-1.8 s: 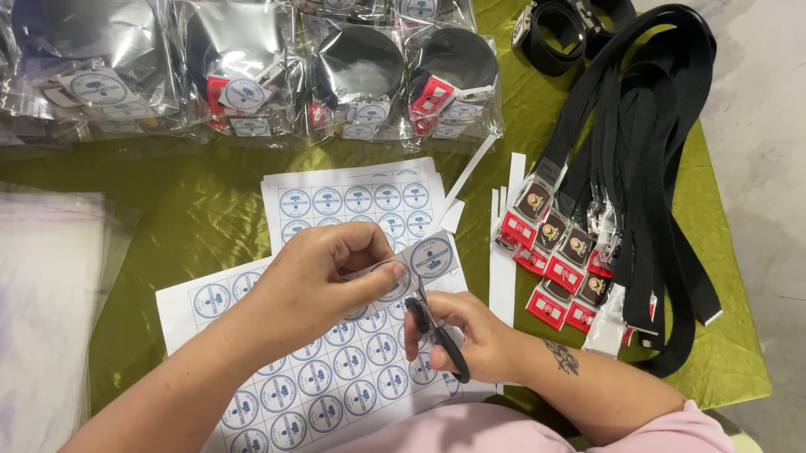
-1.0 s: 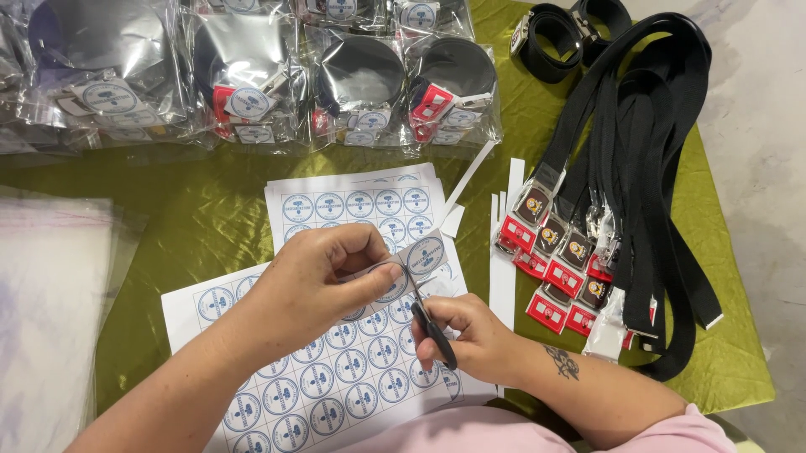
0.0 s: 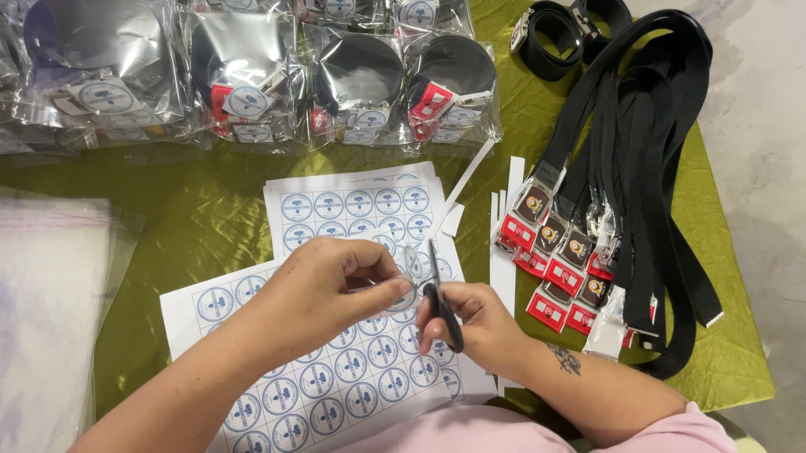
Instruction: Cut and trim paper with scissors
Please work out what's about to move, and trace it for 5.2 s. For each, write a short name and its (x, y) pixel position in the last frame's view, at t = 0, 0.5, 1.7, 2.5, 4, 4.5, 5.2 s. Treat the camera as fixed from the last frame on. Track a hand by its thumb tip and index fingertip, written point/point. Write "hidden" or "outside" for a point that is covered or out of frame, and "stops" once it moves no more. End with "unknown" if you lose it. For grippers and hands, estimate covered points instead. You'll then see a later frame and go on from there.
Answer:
black-handled scissors: (440, 302) (454, 282) (434, 329) (432, 317) (431, 316) (434, 321) (431, 314)
short strip of round logo labels: (395, 293) (390, 238) (411, 268) (408, 264) (396, 233) (417, 261) (408, 260)
left hand: (408, 289)/(391, 307) (386, 243)/(361, 268) (408, 270)/(385, 290) (407, 267)/(379, 287) (394, 240)/(373, 262) (414, 264)/(399, 283) (412, 264)/(399, 280)
right hand: (425, 328)/(422, 327) (445, 304)/(427, 303) (436, 359)/(408, 337) (418, 341)/(422, 341) (436, 342)/(404, 327) (433, 347)/(409, 329) (413, 337)/(417, 337)

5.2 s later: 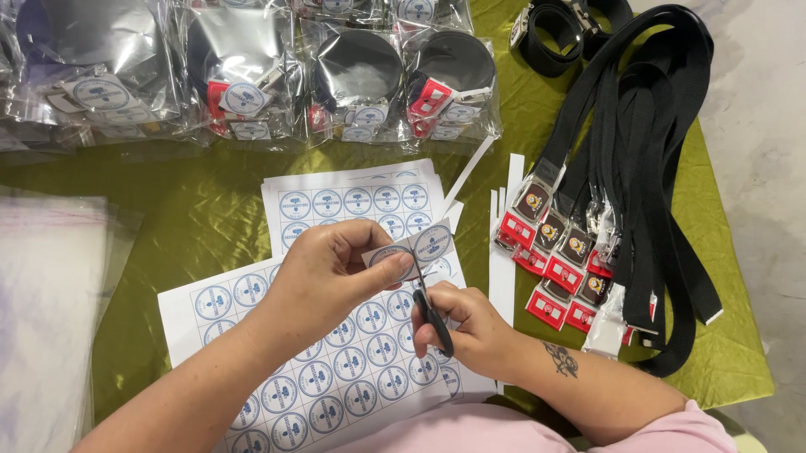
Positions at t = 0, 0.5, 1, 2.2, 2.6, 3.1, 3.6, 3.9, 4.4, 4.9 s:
black-handled scissors: (429, 310) (433, 305) (449, 281) (474, 227) (452, 216) (454, 222) (471, 239) (522, 214) (517, 211) (429, 295)
sheet of round blue logo labels: (310, 356) (310, 356) (310, 356) (311, 344) (291, 301) (296, 227) (323, 249) (313, 208) (316, 213) (172, 216)
left hand: (410, 259)/(397, 276) (398, 268)/(390, 275) (379, 266)/(384, 264) (319, 279)/(306, 238) (300, 220)/(315, 212) (256, 201)/(310, 177) (358, 230)/(372, 209) (406, 367)/(403, 341) (361, 331)/(357, 280) (335, 287)/(273, 256)
right hand: (412, 333)/(415, 333) (414, 324)/(420, 331) (434, 298)/(430, 304) (440, 231)/(443, 226) (423, 224)/(422, 220) (423, 239)/(419, 213) (426, 246)/(429, 228) (467, 216)/(478, 211) (464, 217)/(475, 219) (406, 320)/(398, 301)

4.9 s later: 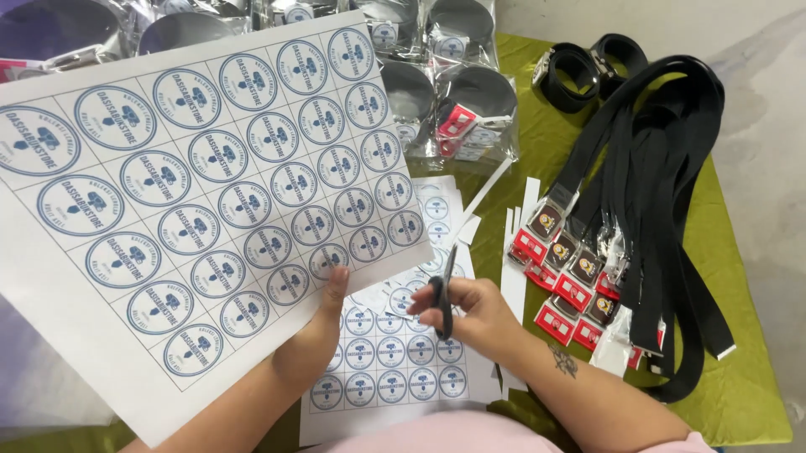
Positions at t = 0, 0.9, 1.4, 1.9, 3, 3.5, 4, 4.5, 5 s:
black-handled scissors: (443, 294) (401, 339) (399, 331) (407, 327) (413, 328) (421, 326) (425, 331) stops
sheet of round blue logo labels: (208, 208) (209, 233) (210, 236) (217, 238) (231, 246) (241, 251) (244, 251) (252, 261) (258, 266)
left hand: (353, 282)/(296, 250) (357, 322)/(304, 270) (350, 316)/(306, 270) (356, 311)/(294, 273) (361, 319)/(314, 267) (371, 325)/(318, 267) (366, 317)/(329, 273) (382, 335)/(321, 281) (385, 337)/(326, 284)
right hand: (420, 317)/(413, 300) (396, 376)/(369, 334) (385, 359)/(383, 342) (389, 354)/(400, 351) (392, 345)/(399, 348) (399, 339)/(403, 346) (396, 339)/(398, 337) (406, 329)/(404, 334) (400, 326)/(397, 321)

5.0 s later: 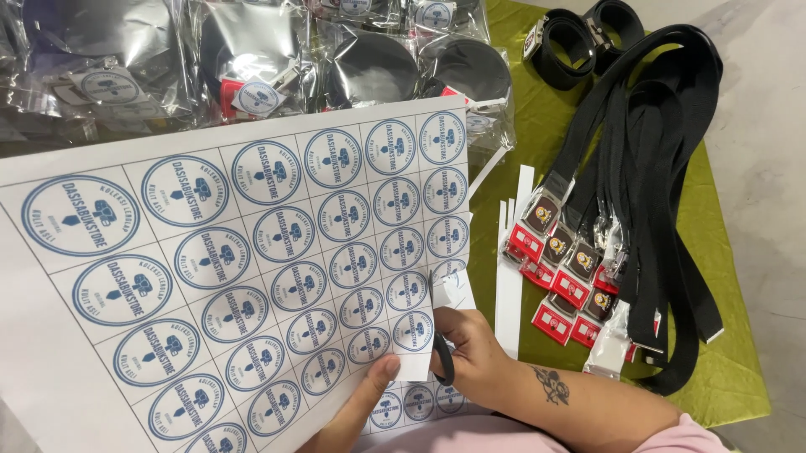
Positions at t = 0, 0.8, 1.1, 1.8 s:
black-handled scissors: (441, 350) (446, 341) (444, 336) (450, 334)
left hand: (392, 360)/(326, 301) (390, 360)/(330, 301) (388, 360)/(330, 302) (397, 363)/(343, 308)
right hand: (412, 351)/(405, 342) (421, 352)/(405, 332) (433, 348)/(428, 346) (431, 343)/(440, 349)

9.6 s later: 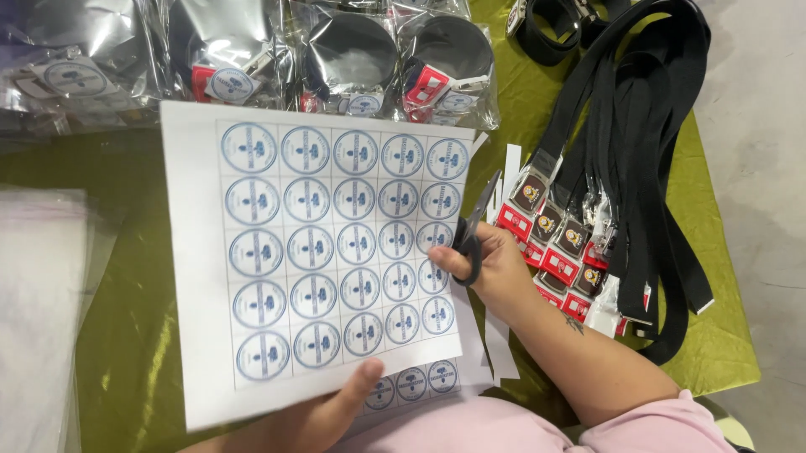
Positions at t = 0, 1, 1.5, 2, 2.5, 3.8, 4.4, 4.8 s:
black-handled scissors: (471, 239) (403, 347) (402, 342) (402, 333) (407, 337) (416, 335) (420, 333) (424, 333)
sheet of round blue logo labels: (321, 254) (201, 235) (201, 238) (200, 238) (218, 242) (229, 248) (241, 252) (252, 254)
left hand: (362, 361)/(339, 301) (329, 332)/(307, 297) (330, 333)/(302, 296) (328, 329)/(307, 303) (346, 335)/(313, 302) (355, 341)/(338, 304) (364, 349)/(323, 293) (377, 360)/(338, 300)
right hand: (433, 252)/(461, 262) (400, 379)/(385, 358) (390, 372)/(393, 360) (386, 362)/(400, 357) (389, 362)/(395, 357) (388, 349)/(389, 347) (392, 348)/(397, 347) (393, 353)/(391, 341)

